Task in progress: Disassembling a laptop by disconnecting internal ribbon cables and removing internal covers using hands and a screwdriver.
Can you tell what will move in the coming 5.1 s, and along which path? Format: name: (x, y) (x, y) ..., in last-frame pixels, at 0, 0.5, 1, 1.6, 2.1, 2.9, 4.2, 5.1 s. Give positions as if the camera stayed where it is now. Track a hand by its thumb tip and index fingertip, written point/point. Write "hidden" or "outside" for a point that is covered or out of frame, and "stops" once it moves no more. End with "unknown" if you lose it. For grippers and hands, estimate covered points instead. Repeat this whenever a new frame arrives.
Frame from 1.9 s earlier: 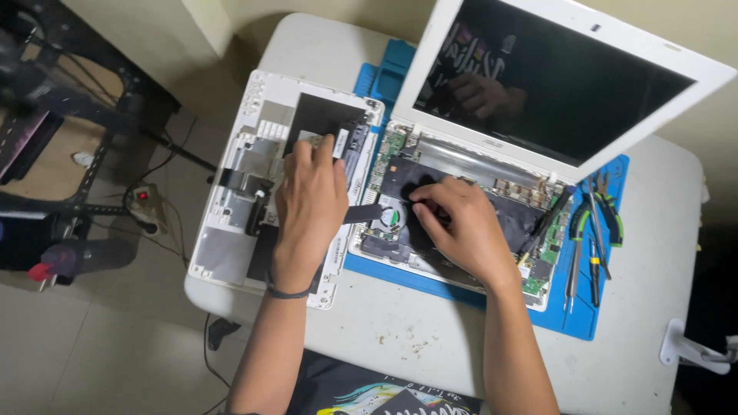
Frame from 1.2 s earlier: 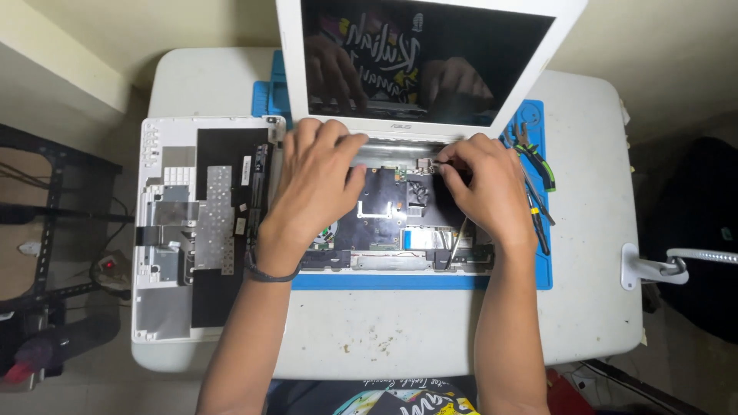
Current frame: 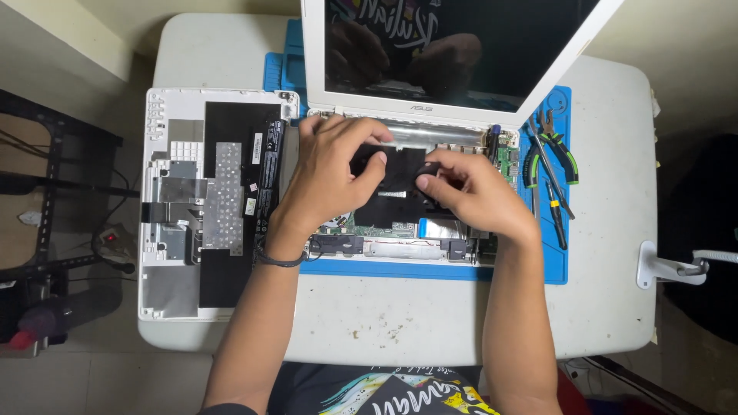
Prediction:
black plastic insulating sheet: (392, 182) (413, 154) (390, 128) (379, 112) (423, 111) (424, 134) (342, 135) (270, 161)
black screwdriver with blue cap: (494, 150) (494, 150) (494, 150) (494, 150) (494, 150) (494, 150) hidden (481, 181)
left hand: (382, 157)/(388, 146) (363, 135)/(374, 123) (371, 122)/(371, 116) (366, 130)/(353, 107) (366, 137)/(379, 125) (364, 141)/(364, 111) (292, 110)/(307, 90) (284, 150)/(271, 140)
right hand: (421, 180)/(414, 179) (454, 153)/(447, 152) (456, 141)/(447, 145) (489, 129)/(479, 122) (477, 126)/(463, 131) (469, 135)/(459, 131) (448, 160)/(440, 144) (472, 157)/(493, 142)

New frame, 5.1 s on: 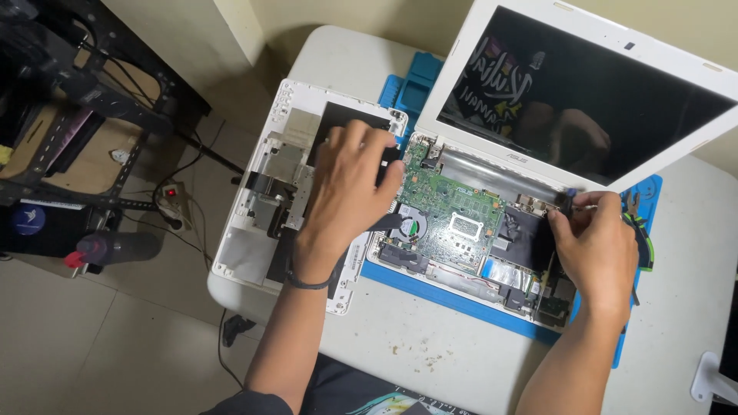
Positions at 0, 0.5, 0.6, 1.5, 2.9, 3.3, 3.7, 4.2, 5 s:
black plastic insulating sheet: (375, 167) (361, 176) stops
black screwdriver with blue cap: (558, 240) (590, 200) (582, 196) (612, 205) (601, 194) (606, 172) (613, 177) stops
left hand: (399, 162)/(389, 150) (536, 231)/(540, 215) (532, 219)/(540, 211) (496, 212)/(505, 205) (572, 200)/(579, 196) (579, 195)/(562, 188) (579, 197)/(567, 191) (592, 202)/(582, 190) (583, 196)/(577, 194)
right hand: (556, 215)/(581, 208) (620, 190)/(670, 162) (608, 191)/(659, 163) (648, 201)/(711, 191) (584, 188)/(619, 177) (585, 173)/(613, 153) (593, 176)/(622, 158) (611, 174)/(629, 155) (641, 173)/(633, 149)

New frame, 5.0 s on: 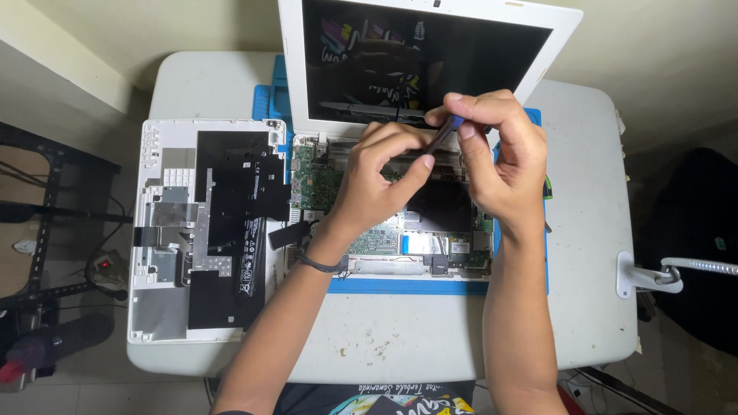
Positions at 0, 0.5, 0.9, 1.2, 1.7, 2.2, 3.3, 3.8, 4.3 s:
black screwdriver with blue cap: (439, 138) (440, 141) (468, 124) (501, 115) (482, 117) (468, 120) (413, 101) (426, 117) (424, 123)
left hand: (435, 156)/(432, 155) (436, 157)/(431, 148) (393, 159)/(413, 141) (388, 174)/(390, 164) (407, 162)/(410, 155) (401, 169)/(426, 155) (363, 149)/(386, 151) (375, 161)/(394, 165) (372, 162)/(392, 167)
right hand: (459, 122)/(446, 102) (441, 121)/(435, 94) (515, 101)/(514, 78) (567, 94)/(588, 67) (527, 97)/(540, 70) (507, 101)/(518, 69) (441, 197)/(434, 177) (436, 202)/(429, 178) (398, 264)/(406, 213)

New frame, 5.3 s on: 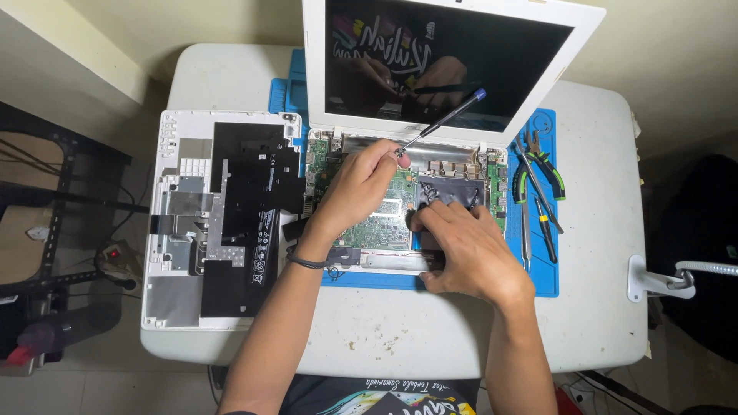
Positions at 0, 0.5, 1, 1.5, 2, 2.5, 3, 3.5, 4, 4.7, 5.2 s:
black screwdriver with blue cap: (441, 122) (444, 124) (443, 122) (443, 124) (443, 123) (450, 141) (448, 129) (425, 90) (460, 143) (428, 189) (418, 202)
white ribbon cable with blue tab: (424, 241) (434, 240) (429, 240) (428, 240) (425, 240) (432, 244) (437, 233) (411, 243) stops
left hand: (388, 158)/(407, 165) (391, 159)/(409, 166) (389, 158)/(406, 164) (392, 158)/(409, 163) (391, 158)/(408, 163) (403, 166)/(413, 175) (396, 162)/(410, 168) (375, 153)/(397, 151) (395, 177)/(419, 173) (390, 168)/(415, 164) (393, 187)/(424, 183)
right hand: (431, 287)/(421, 235) (431, 263)/(426, 234) (425, 254)/(430, 239) (423, 255)/(424, 239) (422, 254)/(423, 236) (421, 256)/(427, 241) (426, 234)/(439, 226) (414, 211)/(423, 198) (506, 118)/(495, 116) (452, 168)/(445, 170) (418, 201)/(413, 204)

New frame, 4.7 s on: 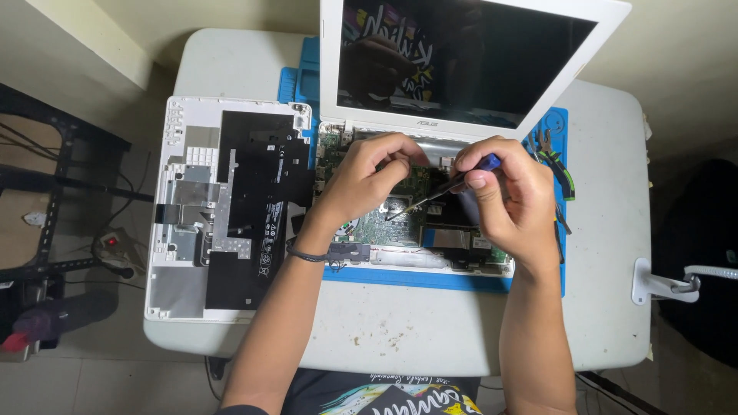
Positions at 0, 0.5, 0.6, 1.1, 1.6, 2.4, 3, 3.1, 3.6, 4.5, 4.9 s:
black screwdriver with blue cap: (450, 186) (441, 200) (439, 197) (440, 202) (442, 196) (449, 196) (436, 187) (433, 186) (422, 179) (415, 179) hidden
left hand: (407, 163)/(432, 160) (411, 183)/(442, 180) (413, 192)/(439, 192) (425, 224)/(438, 221) (432, 220)/(422, 208) (433, 220)/(427, 221) (418, 207)/(409, 202) (418, 217)/(407, 208) (420, 200)/(411, 191) (420, 207)/(416, 190) (418, 212)/(418, 197)
right hand: (476, 165)/(466, 168) (441, 198)/(435, 201) (434, 199)/(428, 202) (428, 206)/(427, 209) (426, 225)/(421, 201) (431, 199)/(432, 206) (440, 183)/(408, 186) (438, 190)/(399, 200) (417, 177)/(419, 170) (425, 188)/(397, 165) (457, 189)/(400, 177)

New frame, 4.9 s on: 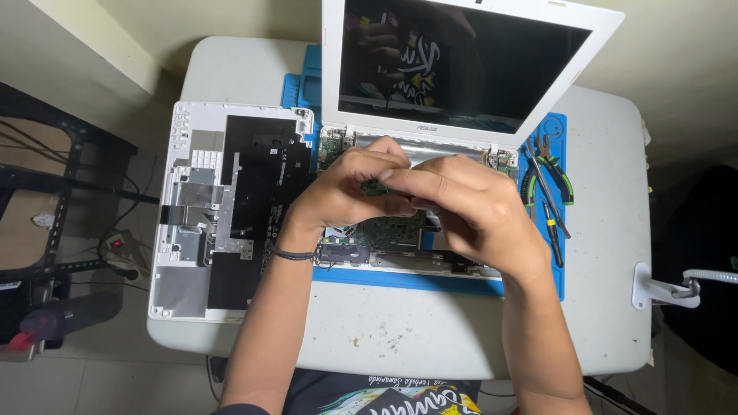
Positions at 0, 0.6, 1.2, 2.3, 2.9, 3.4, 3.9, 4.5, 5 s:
left hand: (414, 212)/(414, 197) (409, 213)/(415, 205) (418, 208)/(402, 198) (411, 214)/(414, 200) (406, 202)/(401, 204) (416, 209)/(408, 184) (415, 203)/(408, 191) (418, 207)/(412, 188) (413, 190)/(425, 189)
right hand: (451, 189)/(394, 177) (436, 184)/(388, 175) (410, 200)/(404, 163) (457, 194)/(399, 187) (420, 188)/(399, 177) (409, 206)/(400, 160) (413, 208)/(406, 151) (421, 183)/(411, 171) (438, 175)/(422, 158)

